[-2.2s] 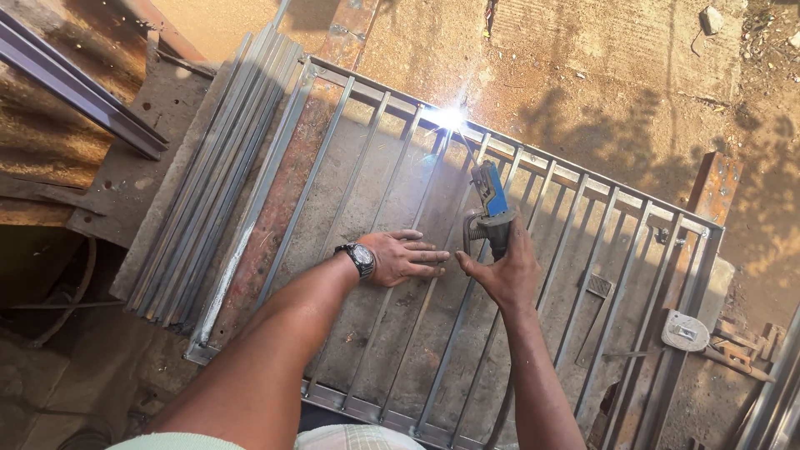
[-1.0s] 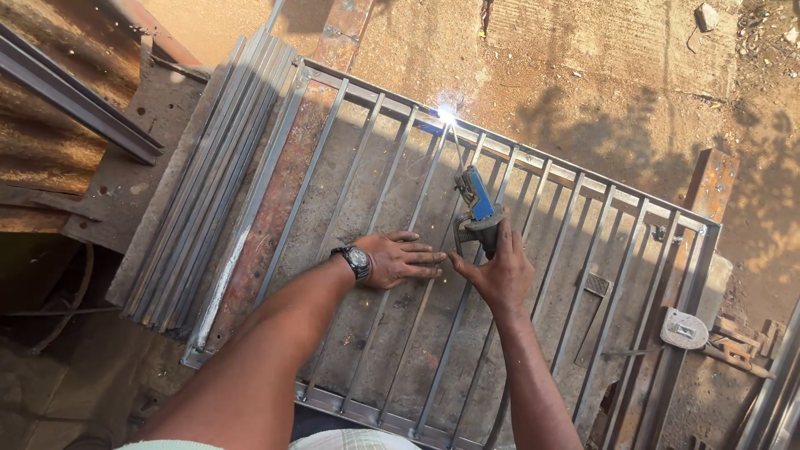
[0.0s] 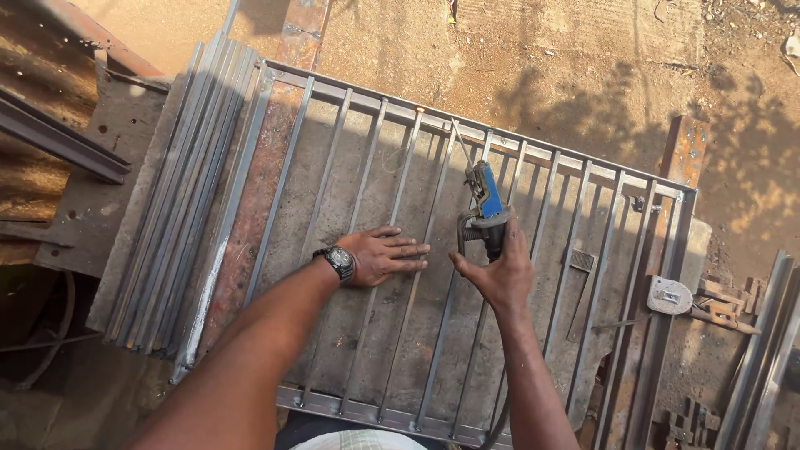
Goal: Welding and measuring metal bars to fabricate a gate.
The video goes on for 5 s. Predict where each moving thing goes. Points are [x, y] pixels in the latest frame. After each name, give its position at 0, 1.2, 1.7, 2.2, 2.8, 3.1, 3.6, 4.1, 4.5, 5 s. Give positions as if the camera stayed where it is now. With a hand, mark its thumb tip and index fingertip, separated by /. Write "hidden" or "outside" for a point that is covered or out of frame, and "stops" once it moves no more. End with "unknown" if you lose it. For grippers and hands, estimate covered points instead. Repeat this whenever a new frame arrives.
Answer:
blue and black welding electrode holder: [490, 214] [490, 211] [490, 212] [488, 211] [561, 231] [739, 216] [606, 90] [589, 100] stops
tape measure: [669, 296] [669, 296] [669, 296] [669, 296] [669, 296] [669, 296] [669, 296] [673, 280] [677, 267] [374, 220]
left hand: [393, 274]/[426, 264] [392, 273]/[427, 264] [394, 272]/[428, 262] [393, 274]/[427, 264] [391, 266]/[428, 260] [393, 263]/[430, 255] [398, 257]/[428, 250] [403, 253]/[437, 247] [393, 246]/[426, 238] [371, 229]/[377, 203]
right hand: [450, 254]/[510, 209] [452, 251]/[513, 208] [451, 251]/[514, 206] [451, 251]/[509, 212] [509, 246]/[540, 234] [766, 188]/[745, 193] [591, 119]/[629, 94] [668, 244]/[712, 234] [644, 260]/[691, 254] [377, 233]/[387, 205]

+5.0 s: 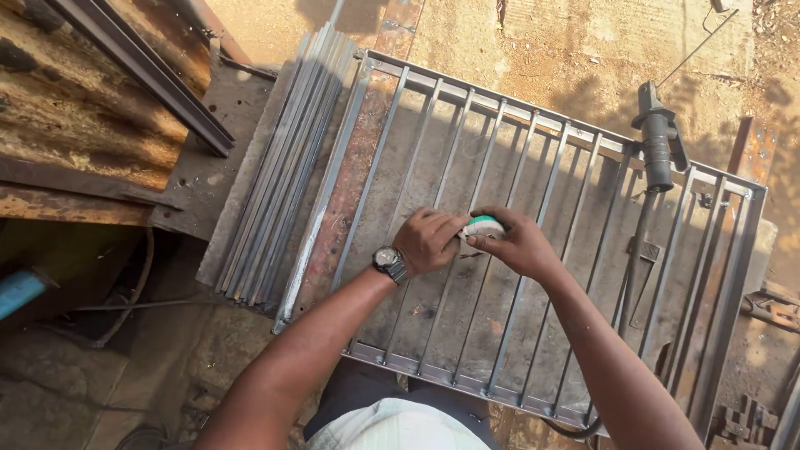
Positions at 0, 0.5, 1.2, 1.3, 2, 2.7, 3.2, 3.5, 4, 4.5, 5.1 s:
tape measure: [482, 230] [562, 161] [540, 130] [541, 131] [541, 128] [505, 115] [505, 113] [505, 114] [505, 112] [505, 113] [467, 99]
left hand: [458, 238]/[468, 214] [404, 183]/[400, 156] [408, 184]/[409, 147] [408, 184]/[408, 147] [408, 183]/[410, 149] [411, 181]/[400, 157] stops
right hand: [470, 242]/[476, 216] [548, 165]/[554, 155] [531, 136]/[532, 128] [531, 137]/[533, 131] [531, 135]/[532, 128] [495, 121]/[499, 117] [497, 121]/[499, 114] [499, 121]/[502, 115] [501, 122]/[500, 116] [499, 119]/[501, 114] [465, 105]/[466, 102]

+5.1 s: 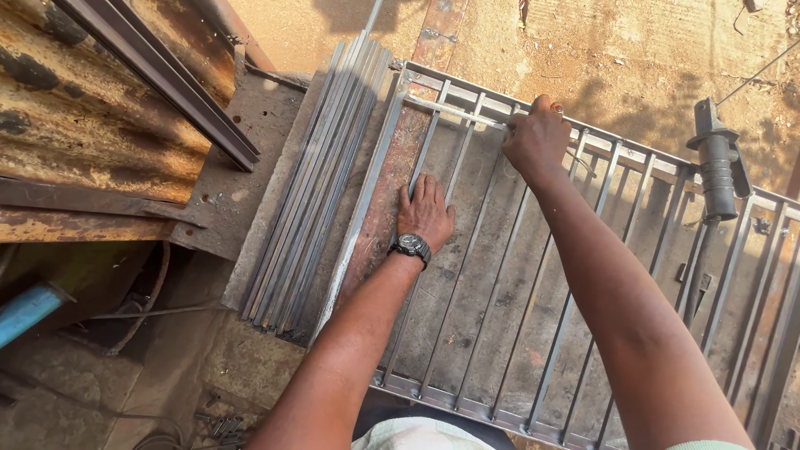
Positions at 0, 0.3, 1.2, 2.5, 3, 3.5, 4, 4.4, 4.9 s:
tape measure: [518, 127] [518, 128] [588, 163] [573, 151] [551, 138] stops
left hand: [452, 207]/[436, 181] [452, 208]/[435, 182] [455, 208]/[438, 195] stops
right hand: [512, 131]/[513, 128] [511, 130]/[513, 129] [576, 168]/[581, 159] [564, 154]/[567, 147] [542, 144]/[543, 137] [540, 145]/[542, 136] [542, 145]/[542, 137] [537, 145]/[542, 137] [543, 140]/[547, 131]

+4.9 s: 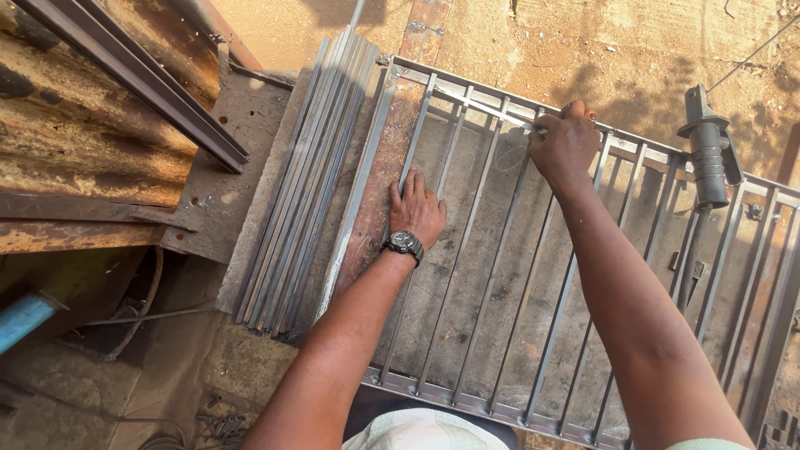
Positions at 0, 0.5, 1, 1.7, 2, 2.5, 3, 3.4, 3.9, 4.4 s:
blue and black welding electrode holder: [704, 136] [704, 136] [704, 136] [704, 136] [704, 136] [704, 136] [661, 128] [701, 117] [700, 41] [487, 146]
tape measure: [541, 131] [500, 121] [499, 120] [601, 238] outside [775, 374] hidden hidden hidden hidden
left hand: [443, 203]/[425, 193] [442, 202]/[425, 194] [441, 202]/[423, 194] [432, 202]/[415, 192] [430, 199]/[411, 192] [421, 197]/[403, 194] [408, 205]/[392, 195] [418, 202]/[400, 193] stops
right hand: [533, 134]/[536, 126] [497, 127]/[493, 122] [495, 127]/[493, 122] [590, 234]/[604, 215] outside outside [628, 170]/[669, 146] [664, 159]/[696, 145] [646, 126]/[672, 52] [503, 171]/[498, 110]

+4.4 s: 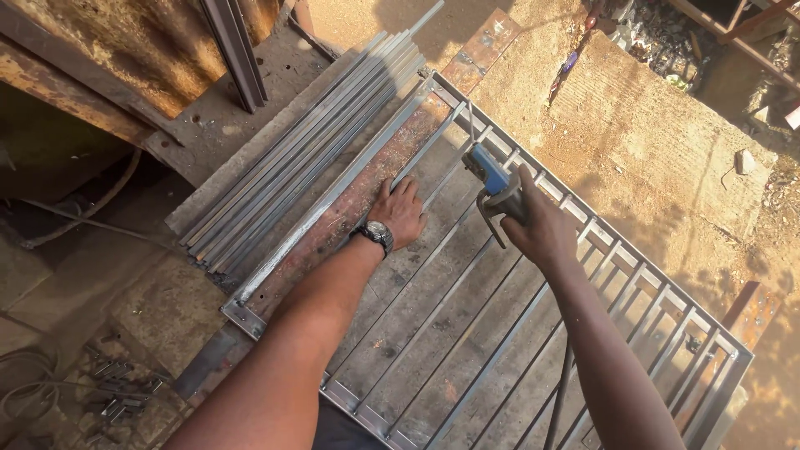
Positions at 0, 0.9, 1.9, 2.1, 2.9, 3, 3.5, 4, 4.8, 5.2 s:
blue and black welding electrode holder: [505, 191] [489, 186] [485, 186] [486, 185] [512, 213] stops
right hand: [510, 220]/[527, 164] [492, 214]/[512, 160] [489, 214]/[508, 161] [491, 214]/[511, 161] [515, 242]/[537, 192] [517, 241]/[541, 192] [514, 237]/[540, 189] stops

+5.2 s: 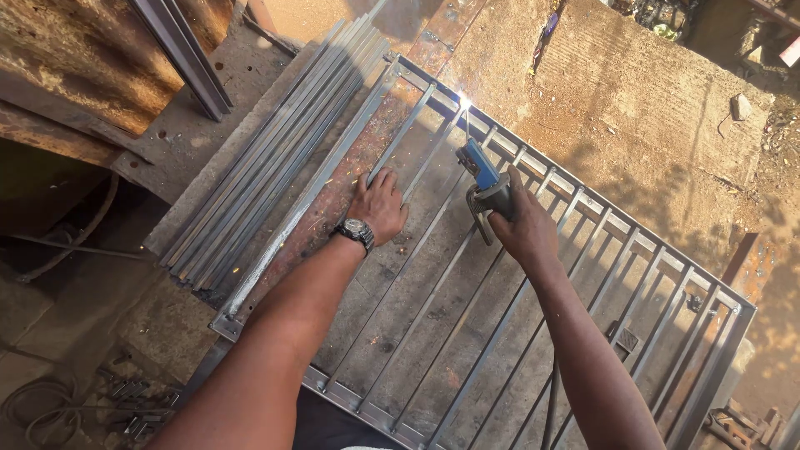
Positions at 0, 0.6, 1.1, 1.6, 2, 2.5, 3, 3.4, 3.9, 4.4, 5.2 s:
blue and black welding electrode holder: [490, 188] [580, 250] [485, 378] [366, 375] [374, 397] [393, 403] [374, 402] [384, 390] [385, 385] [374, 402] [425, 409]
left hand: [407, 209]/[394, 197] [405, 211]/[393, 198] [395, 215]/[389, 190] outside outside outside outside outside outside stops
right hand: [494, 217]/[514, 165] [590, 262]/[580, 239] [485, 418]/[486, 360] [361, 439]/[383, 347] outside/[392, 361] outside/[413, 367] outside/[393, 368] outside/[404, 353] outside/[406, 352] outside/[396, 369] outside/[443, 386]

